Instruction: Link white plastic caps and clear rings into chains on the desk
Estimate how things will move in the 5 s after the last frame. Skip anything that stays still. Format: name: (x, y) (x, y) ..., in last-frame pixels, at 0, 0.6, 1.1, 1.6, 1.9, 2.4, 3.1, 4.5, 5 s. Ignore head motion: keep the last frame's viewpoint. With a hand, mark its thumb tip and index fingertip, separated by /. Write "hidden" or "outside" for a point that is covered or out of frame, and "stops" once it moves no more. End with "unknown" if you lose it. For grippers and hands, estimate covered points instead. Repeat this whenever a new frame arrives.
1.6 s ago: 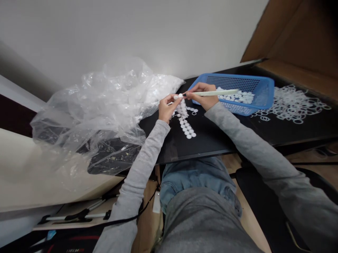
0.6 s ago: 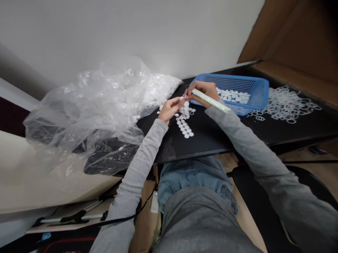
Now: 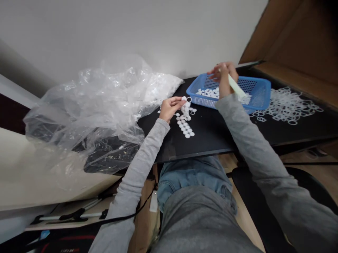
pale green craft knife: (232, 83) (212, 90) (213, 90) (207, 98) (217, 90) (207, 97) (229, 82) (208, 95) (204, 98)
left hand: (187, 101)/(186, 100) (185, 98)/(181, 99) (184, 98)/(182, 98) (186, 98)/(183, 98) (185, 96)/(183, 98) (188, 98)/(186, 99) (180, 98)/(181, 98) (182, 99)/(180, 100) (184, 98)/(184, 101)
right hand: (217, 66)/(219, 68) (186, 92)/(192, 93) (186, 92)/(193, 93) (186, 96)/(190, 96) (194, 83)/(197, 84) (185, 99)/(192, 97) (215, 68)/(211, 73) (184, 97)/(196, 93) (187, 97)/(195, 97)

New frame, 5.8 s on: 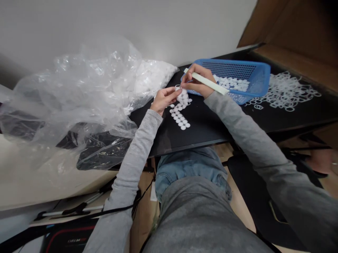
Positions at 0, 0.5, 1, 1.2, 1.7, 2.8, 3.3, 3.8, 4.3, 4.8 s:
pale green craft knife: (206, 82) (204, 84) (217, 73) (223, 69) (206, 80) (197, 88) (197, 90) (210, 79) (213, 74) (210, 78)
left hand: (182, 89)/(181, 90) (184, 95)/(183, 95) (185, 97)/(183, 99) (181, 93)/(181, 93) (176, 87)/(173, 88) (178, 91)/(177, 92) (179, 86)/(179, 91) (187, 93)/(183, 92) (175, 88)/(172, 88) (179, 89)/(174, 90)

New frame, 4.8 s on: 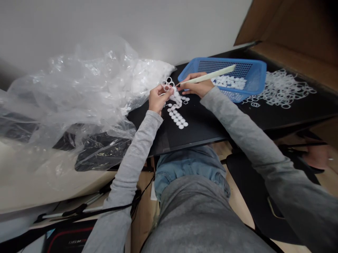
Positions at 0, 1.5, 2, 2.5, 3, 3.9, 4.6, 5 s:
pale green craft knife: (206, 77) (206, 77) (204, 78) (195, 96) (204, 88) (213, 74) (205, 78) (206, 78)
left hand: (176, 88)/(171, 89) (179, 89)/(174, 87) (180, 87)/(174, 84) (178, 90)/(176, 90) (180, 93)/(178, 87) (176, 87)/(173, 89) stops
right hand: (178, 86)/(183, 85) (179, 88)/(181, 87) (179, 86)/(183, 85) (173, 94)/(179, 88) (178, 86)/(188, 83) (192, 63)/(190, 74) (179, 79)/(184, 84) (180, 78)/(185, 84)

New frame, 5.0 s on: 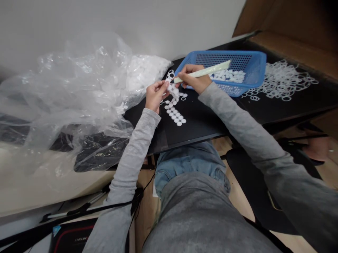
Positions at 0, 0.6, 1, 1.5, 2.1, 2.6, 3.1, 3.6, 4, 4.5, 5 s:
pale green craft knife: (202, 72) (197, 80) (207, 71) (196, 85) (226, 57) (200, 76) (200, 76) (194, 84) (204, 73) (193, 86) (222, 59)
left hand: (170, 81)/(169, 83) (172, 82)/(169, 85) (172, 81)/(173, 84) (178, 84)/(177, 87) (173, 85)/(168, 89) (168, 82)/(164, 86) (169, 81)/(164, 86) (171, 81)/(166, 81) (166, 81)/(166, 85) (174, 82)/(174, 84) (178, 86)/(175, 82)
right hand: (176, 73)/(181, 80) (173, 79)/(179, 83) (182, 67)/(186, 73) (174, 84)/(176, 84) (213, 37)/(212, 40) (172, 78)/(179, 80) (171, 79)/(180, 80) (175, 84)/(178, 85) (180, 69)/(178, 68) (174, 88)/(177, 87) (201, 56)/(209, 51)

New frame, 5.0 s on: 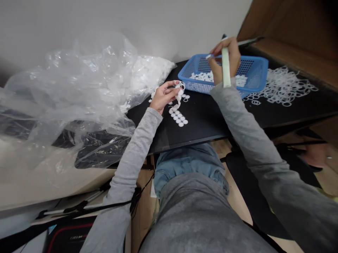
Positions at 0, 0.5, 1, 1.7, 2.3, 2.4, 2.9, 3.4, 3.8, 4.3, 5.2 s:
pale green craft knife: (226, 63) (207, 74) (206, 76) (198, 84) (198, 85) (200, 83) (226, 66) (194, 88) (189, 92) (189, 94) (207, 75)
left hand: (182, 88)/(178, 84) (174, 83)/(166, 79) (174, 83)/(166, 78) (177, 86)/(170, 81) (177, 85)/(173, 81) (180, 88)/(175, 81) (183, 93)/(177, 83) (171, 85)/(164, 80) (172, 86)/(167, 81) (171, 87)/(165, 80) (174, 86)/(169, 80)
right hand: (205, 59)/(213, 55) (181, 74)/(183, 76) (178, 77)/(184, 80) (178, 85)/(180, 85) (176, 88)/(183, 86) (177, 86)/(186, 84) (206, 55)/(218, 58) (175, 90)/(184, 84) (178, 88)/(182, 90) (174, 91)/(182, 91) (181, 74)/(188, 76)

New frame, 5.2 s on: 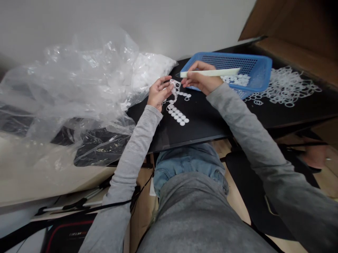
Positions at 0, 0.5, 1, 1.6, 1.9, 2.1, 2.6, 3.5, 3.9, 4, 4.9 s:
pale green craft knife: (210, 73) (208, 77) (204, 80) (213, 79) (199, 89) (202, 86) (232, 64) (209, 77) stops
strip of white caps and rings: (174, 100) (176, 101) (176, 100) (173, 100) (177, 102) (182, 103) (180, 103) (177, 100) stops
left hand: (176, 84)/(171, 78) (176, 82)/(168, 77) (175, 83)/(168, 79) (173, 81)/(169, 79) (178, 84)/(175, 80) (183, 88)/(179, 79) (181, 87)/(173, 79) (176, 80)/(164, 74) (176, 80)/(165, 75) (177, 81)/(165, 75) (172, 81)/(168, 80)
right hand: (184, 72)/(190, 74) (179, 78)/(191, 81) (178, 82)/(189, 82) (189, 65)/(186, 68) (176, 87)/(183, 89) (179, 84)/(188, 86) (202, 56)/(212, 61) (180, 83)/(188, 79) (179, 83)/(189, 79) (179, 84)/(189, 79) (185, 73)/(189, 71)

